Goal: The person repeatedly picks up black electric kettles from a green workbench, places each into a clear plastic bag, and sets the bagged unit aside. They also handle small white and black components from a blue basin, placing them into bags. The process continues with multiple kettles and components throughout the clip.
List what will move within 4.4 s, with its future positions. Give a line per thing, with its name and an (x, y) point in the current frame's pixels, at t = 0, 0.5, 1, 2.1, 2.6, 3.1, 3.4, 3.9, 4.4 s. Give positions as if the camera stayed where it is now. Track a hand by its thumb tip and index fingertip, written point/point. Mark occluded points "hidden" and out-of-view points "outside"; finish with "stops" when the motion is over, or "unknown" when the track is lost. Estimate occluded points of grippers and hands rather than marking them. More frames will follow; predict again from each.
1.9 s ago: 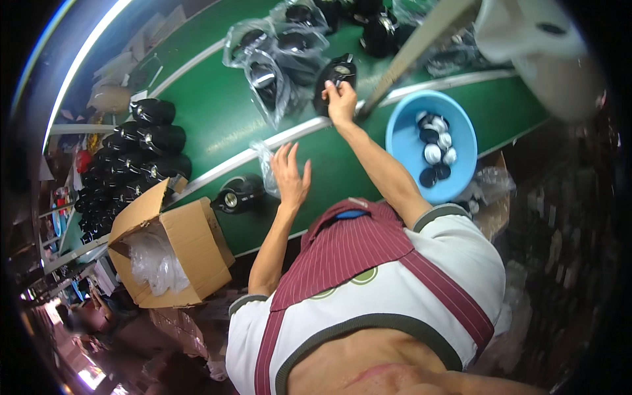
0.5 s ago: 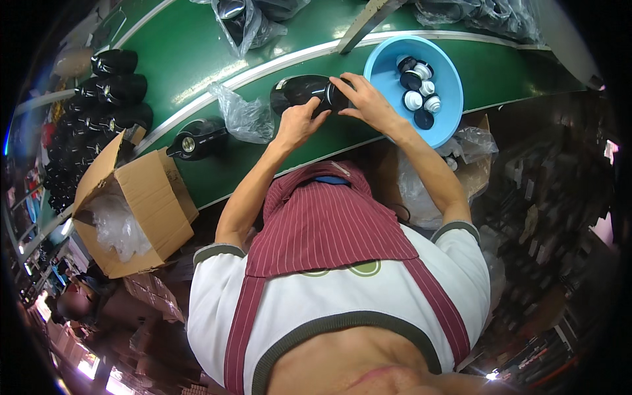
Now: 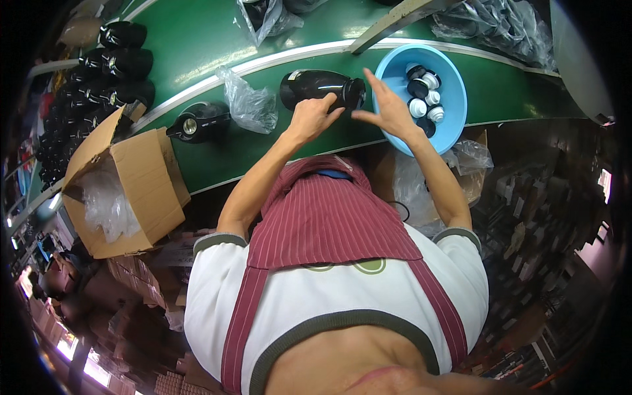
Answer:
black kettle: (318, 91) (323, 95) (334, 121) (294, 117) (337, 31) outside outside stops
black kettle: outside outside outside outside outside outside outside outside (417, 79)
clear plastic bag: (249, 102) (249, 102) (249, 102) (276, 107) (335, 26) outside outside stops
black and white kettle lid: (357, 94) (363, 104) (361, 148) (325, 141) (343, 48) outside outside stops
left hand: (343, 111)/(330, 105) (349, 124)/(337, 119) (295, 127)/(296, 110) (308, 134)/(323, 125) (316, 87)/(317, 65) (306, 104)/(309, 101) (306, 97)/(308, 96) (299, 107)/(299, 107) (388, 110)/(385, 90)
right hand: (362, 88)/(373, 97) (353, 102)/(366, 94) (368, 131)/(355, 139) (331, 129)/(326, 132) (331, 44)/(358, 47) outside (322, 24)/(333, 21) (422, 35)/(423, 42) (376, 102)/(383, 96)

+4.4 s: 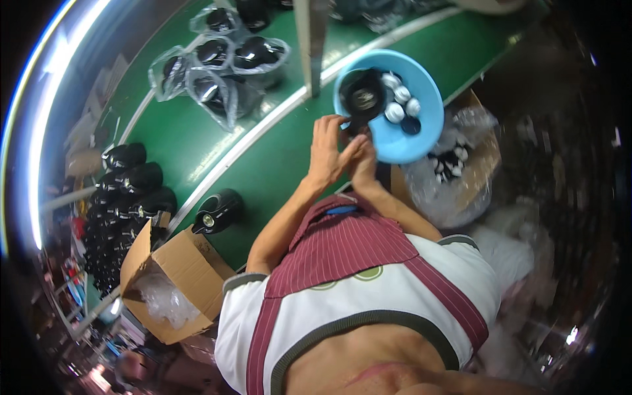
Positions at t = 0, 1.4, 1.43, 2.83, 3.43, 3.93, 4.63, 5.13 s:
black kettle: (362, 96) (284, 164) (284, 165) (304, 173) (312, 143) (318, 138) (325, 143) (302, 176)
clear plastic bag: hidden hidden hidden hidden (176, 301) (274, 160) (273, 168) (257, 174)
black and white kettle lid: hidden (311, 143) (312, 144) (351, 158) (345, 141) (338, 123) (356, 133) (337, 184)
left hand: (354, 139)/(341, 122) (307, 164)/(297, 165) (307, 165)/(297, 165) (336, 183)/(332, 181) (176, 300)/(178, 305) (248, 161)/(241, 158) (287, 176)/(287, 175) (268, 171)/(270, 171)
right hand: (343, 135)/(348, 125) (326, 153)/(298, 141) (326, 153)/(298, 142) (338, 144)/(334, 162) (323, 136)/(326, 112) (320, 141)/(330, 110) (335, 148)/(349, 119) (330, 175)/(331, 172)

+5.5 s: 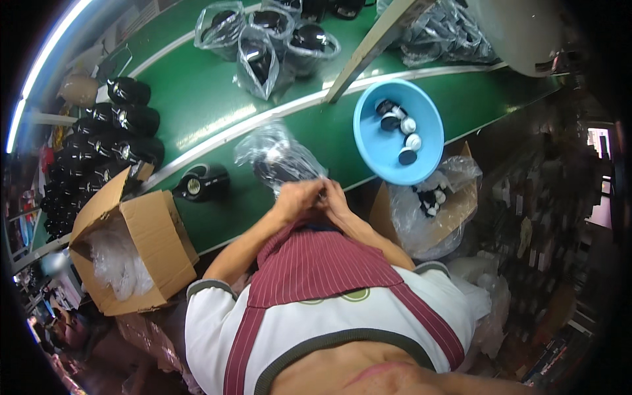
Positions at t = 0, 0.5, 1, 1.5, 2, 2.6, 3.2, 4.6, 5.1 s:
black kettle: (286, 173) (410, 72) (317, 26) (330, 22) (330, 22) (330, 22) (330, 22) hidden hidden
black kettle: (313, 9) (313, 9) (313, 9) (313, 9) (328, 0) outside (435, 132) (275, 162) (274, 182)
black kettle: (347, 7) (347, 7) (347, 7) outside outside outside (473, 116) (293, 117) (293, 117)
clear plastic bag: (278, 160) (408, 70) (318, 28) (332, 22) (332, 22) (332, 22) (332, 22) hidden hidden
black and white kettle lid: (320, 194) (426, 93) (316, 19) (330, 16) (330, 16) (330, 16) hidden hidden hidden
black and white kettle lid: hidden hidden hidden hidden hidden hidden hidden (349, 125) (302, 173)
left hand: (312, 189)/(316, 181) (341, 174)/(347, 163) (288, 173)/(290, 174) (272, 224)/(277, 226) (284, 238)/(288, 240) (267, 211)/(270, 211) (307, 188)/(303, 169) (280, 181)/(261, 143) (278, 196)/(283, 153)
right hand: (321, 178)/(318, 176) (407, 83)/(431, 81) (316, 6)/(328, 6) (329, 2)/outside (347, 4)/outside outside (476, 126)/(469, 113) (343, 144)/(357, 116) (313, 183)/(297, 159)

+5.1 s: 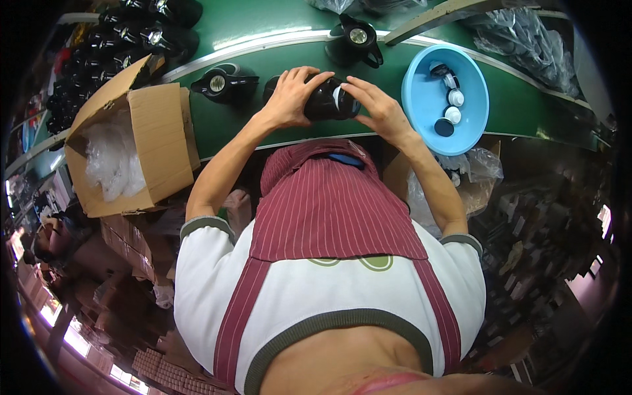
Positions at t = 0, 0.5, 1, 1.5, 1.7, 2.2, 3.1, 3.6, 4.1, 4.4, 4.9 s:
black kettle: (314, 98) (308, 99) (307, 103) (301, 99) (331, 97) (353, 106) (377, 112) (348, 123) (322, 121) (330, 125) (433, 119)
clear plastic bag: hidden hidden hidden hidden hidden (131, 145) (282, 97) (284, 103) (271, 109) (286, 107) (434, 112)
black and white kettle lid: (347, 100) (353, 98) (355, 106) (352, 106) (373, 101) (384, 110) (409, 136) (386, 146) (353, 144) (360, 149) (430, 64)
left hand: (310, 116)/(332, 73) (316, 116)/(336, 76) (317, 116)/(334, 84) (311, 114)/(316, 92) (138, 131)/(125, 134) (119, 149)/(127, 152) (331, 92)/(316, 81) (312, 96)/(314, 98) (300, 85)/(301, 85) (342, 103)/(348, 96) (426, 186)/(439, 187)
right hand: (353, 114)/(348, 83) (354, 101)/(361, 102) (345, 104)/(352, 104) (350, 92)/(354, 95) (356, 105)/(374, 85) (370, 114)/(385, 90) (393, 136)/(413, 124) (388, 144)/(387, 135) (346, 156)/(350, 134) (350, 158)/(361, 134) (421, 167)/(448, 156)

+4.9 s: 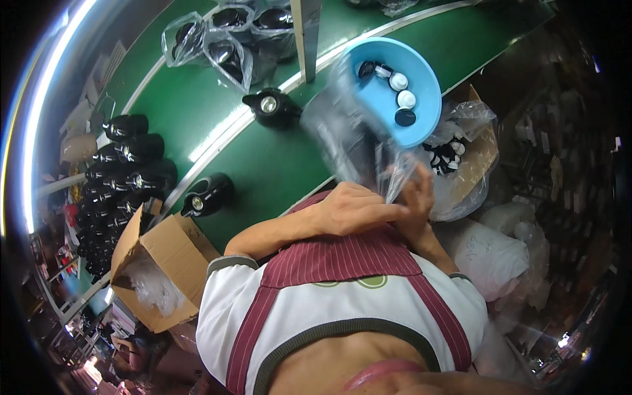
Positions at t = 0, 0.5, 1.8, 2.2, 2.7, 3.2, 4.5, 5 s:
black kettle: (354, 143) (342, 6) hidden hidden hidden hidden hidden hidden
black kettle: (274, 108) (274, 108) (258, 158) (257, 165) (259, 145) (274, 140) (331, 140) (329, 144)
clear plastic bag: (354, 133) (339, 6) hidden hidden hidden hidden hidden hidden
clear plastic bag: hidden hidden hidden hidden hidden hidden (263, 145) (252, 155)
black and white kettle lid: (345, 77) outside hidden hidden hidden hidden hidden hidden
black and white kettle lid: hidden hidden (291, 146) (293, 155) (298, 133) (318, 140) (371, 150) (373, 158)
left hand: (384, 206)/(392, 202) (311, 128)/(290, 123) (287, 169)/(275, 169) (283, 170)/(276, 166) (290, 152)/(283, 151) (306, 156)/(302, 159) (253, 179)/(248, 178) (268, 129)/(257, 128)
right hand: (379, 186)/(394, 162) (340, 4)/outside (302, 160)/(281, 129) (307, 163)/(281, 144) (301, 141)/(299, 117) (305, 118)/(294, 137) (357, 143)/(369, 141) (367, 149)/(366, 146)

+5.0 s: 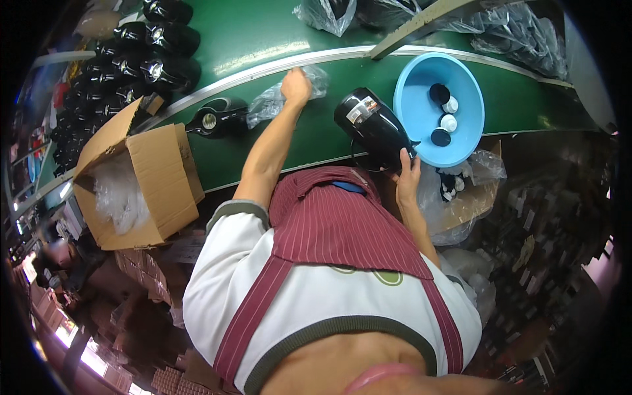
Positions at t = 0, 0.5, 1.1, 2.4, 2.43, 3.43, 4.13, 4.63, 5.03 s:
black kettle: (374, 126) (341, 121) (370, 145) (327, 128) (326, 130) (348, 125) (322, 110) (424, 101) (468, 37)
clear plastic bag: (283, 96) (290, 100) (294, 108) (282, 87) (282, 86) (277, 89) (305, 92) (419, 91) (470, 38)
black and white kettle lid: (405, 160) (361, 155) (382, 185) (360, 151) (357, 152) (366, 162) (348, 151) (428, 90) (483, 50)
left hand: (313, 80)/(302, 73) (290, 75)/(291, 83) (312, 113)/(305, 109) (288, 111)/(287, 94) (290, 113)/(290, 94) (312, 108)/(310, 87) (347, 145)/(355, 139) (412, 223)/(428, 224) (379, 153)/(384, 147)
right hand: (406, 151)/(402, 146) (375, 139)/(359, 139) (398, 170)/(379, 161) (344, 154)/(359, 138) (340, 158)/(358, 137) (379, 151)/(361, 146) (360, 140)/(347, 138) (429, 148)/(415, 133) (466, 50)/(488, 40)

